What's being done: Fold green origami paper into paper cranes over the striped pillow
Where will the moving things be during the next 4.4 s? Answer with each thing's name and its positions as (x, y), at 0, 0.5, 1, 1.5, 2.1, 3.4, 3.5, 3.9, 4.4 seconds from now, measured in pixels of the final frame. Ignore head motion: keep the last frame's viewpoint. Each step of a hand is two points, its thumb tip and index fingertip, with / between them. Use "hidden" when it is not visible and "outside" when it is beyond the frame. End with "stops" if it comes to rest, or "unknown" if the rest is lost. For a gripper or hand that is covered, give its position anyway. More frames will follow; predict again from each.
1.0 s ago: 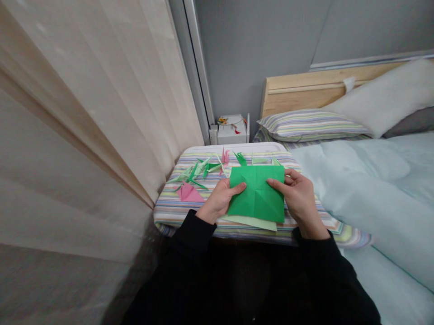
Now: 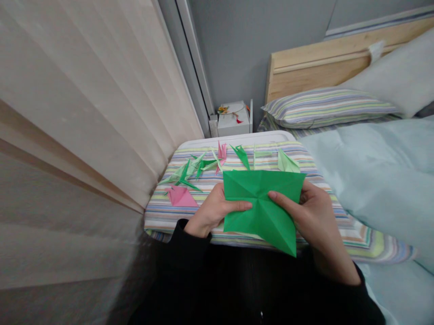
creased green origami paper: (262, 202) (258, 202) (259, 203) (259, 207) (255, 210) (252, 217) (252, 218) (257, 214) (278, 219)
left hand: (254, 207)/(254, 188) (250, 207)/(254, 192) (249, 204)/(253, 191) (243, 185)/(250, 185) (233, 177)/(245, 182) (249, 188)/(251, 188) (250, 188)/(251, 189) (252, 197)/(245, 175) (245, 171)/(241, 159)
right hand: (268, 192)/(273, 185) (271, 190)/(270, 179) (268, 188)/(270, 178) (267, 195)/(271, 186) (270, 197)/(255, 184) (283, 223)/(246, 202) (282, 224)/(245, 204) (272, 200)/(259, 191) (287, 194)/(282, 184)

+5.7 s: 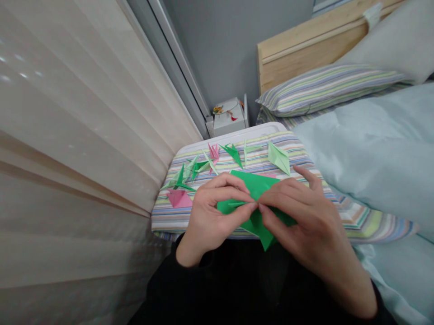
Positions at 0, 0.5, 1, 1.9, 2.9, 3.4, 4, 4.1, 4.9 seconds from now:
creased green origami paper: (259, 213) (263, 213) (262, 213) (261, 208) (253, 201) (246, 207) (226, 213) (223, 210) (205, 210)
left hand: (259, 204)/(259, 207) (249, 198)/(247, 201) (254, 205)/(261, 210) (246, 190)/(248, 184) (252, 193)/(256, 181) (250, 197)/(248, 186) (213, 186)/(219, 182) (210, 184)/(215, 179) (188, 192)/(197, 185)
right hand: (263, 203)/(260, 213) (277, 203)/(277, 212) (272, 206)/(270, 218) (278, 195)/(275, 202) (259, 201)/(256, 205) (251, 202)/(249, 211) (233, 199)/(236, 201) (235, 200)/(232, 204) (212, 213)/(220, 218)

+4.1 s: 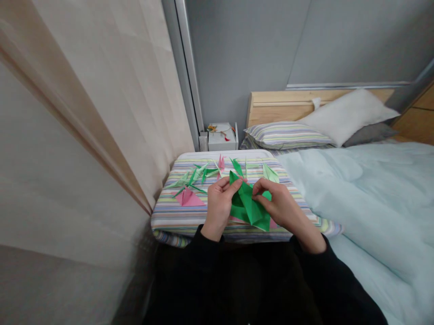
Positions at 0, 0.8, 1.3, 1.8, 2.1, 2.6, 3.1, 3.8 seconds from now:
creased green origami paper: (248, 201) (238, 199) (246, 187) (245, 178) (246, 175) (246, 174) (250, 173) (252, 173)
left hand: (244, 180)/(242, 179) (234, 182)/(233, 180) (242, 179)/(236, 176) (237, 167)/(230, 171) (237, 161)/(230, 167) (240, 163)/(232, 166) (239, 162)/(234, 164) (246, 161)/(238, 166)
right hand: (256, 195)/(255, 197) (238, 204)/(245, 208) (250, 187)/(256, 196) (252, 176)/(257, 183) (253, 171)/(257, 178) (250, 175)/(253, 180) (253, 172)/(258, 177) (256, 172)/(263, 182)

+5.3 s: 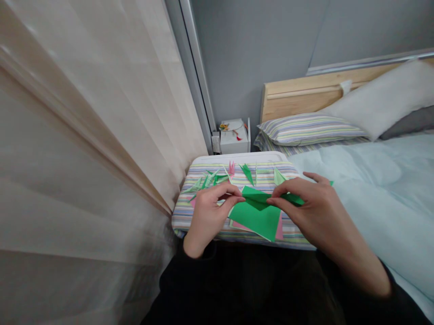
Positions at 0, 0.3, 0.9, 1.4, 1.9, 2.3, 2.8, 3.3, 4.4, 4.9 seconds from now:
creased green origami paper: (261, 200) (263, 200) (264, 200) (264, 201) (259, 201) (260, 203) (260, 203) (257, 205) (259, 209) (260, 212)
left hand: (243, 196)/(242, 198) (247, 199)/(245, 200) (261, 196)/(257, 192) (260, 197)/(256, 194) (245, 189)/(243, 191) (236, 184)/(239, 191) (241, 189)/(238, 189) (253, 193)/(247, 192) (254, 195)/(251, 199) (254, 193)/(248, 204)
right hand: (270, 196)/(274, 201) (273, 198)/(277, 202) (268, 196)/(272, 204) (268, 195)/(275, 203) (262, 201)/(265, 211) (264, 203)/(268, 212) (264, 204)/(270, 212) (256, 200)/(259, 210) stops

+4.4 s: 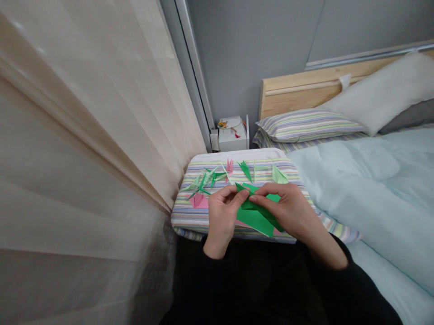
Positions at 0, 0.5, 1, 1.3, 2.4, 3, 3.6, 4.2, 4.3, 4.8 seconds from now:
creased green origami paper: (255, 205) (256, 208) (256, 211) (258, 212) (256, 215) (260, 223) (257, 219) (257, 221) (258, 223) (260, 227)
left hand: (250, 192)/(247, 196) (249, 189)/(244, 201) (240, 182)/(240, 185) (240, 187)/(239, 188) (245, 190)/(242, 192) (247, 195)/(243, 200) (248, 195)/(243, 194) (237, 188)/(237, 190) (243, 194)/(241, 196) (250, 196)/(249, 202)
right hand: (251, 197)/(252, 205) (251, 197)/(252, 207) (250, 200)/(253, 211) stops

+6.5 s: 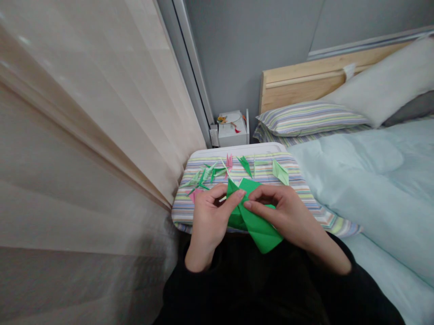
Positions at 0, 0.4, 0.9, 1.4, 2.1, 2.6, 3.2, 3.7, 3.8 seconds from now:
creased green origami paper: (252, 219) (252, 218) (253, 219) (253, 225) (245, 223) (248, 222) (244, 217) (242, 223) (244, 224)
left hand: (245, 191)/(240, 203) (246, 193)/(244, 198) (246, 192)/(236, 207) (244, 191)/(238, 203) (241, 188)/(234, 200) (241, 188)/(235, 200) (243, 196)/(234, 201) (230, 178)/(229, 184) (243, 190)/(234, 198)
right hand: (244, 203)/(247, 210) (247, 201)/(250, 211) (243, 200)/(246, 209) (238, 202)/(243, 207) (242, 213)/(251, 217) (243, 213)/(251, 216) (241, 212)/(257, 217) (239, 218)/(260, 222) (240, 214)/(259, 222)

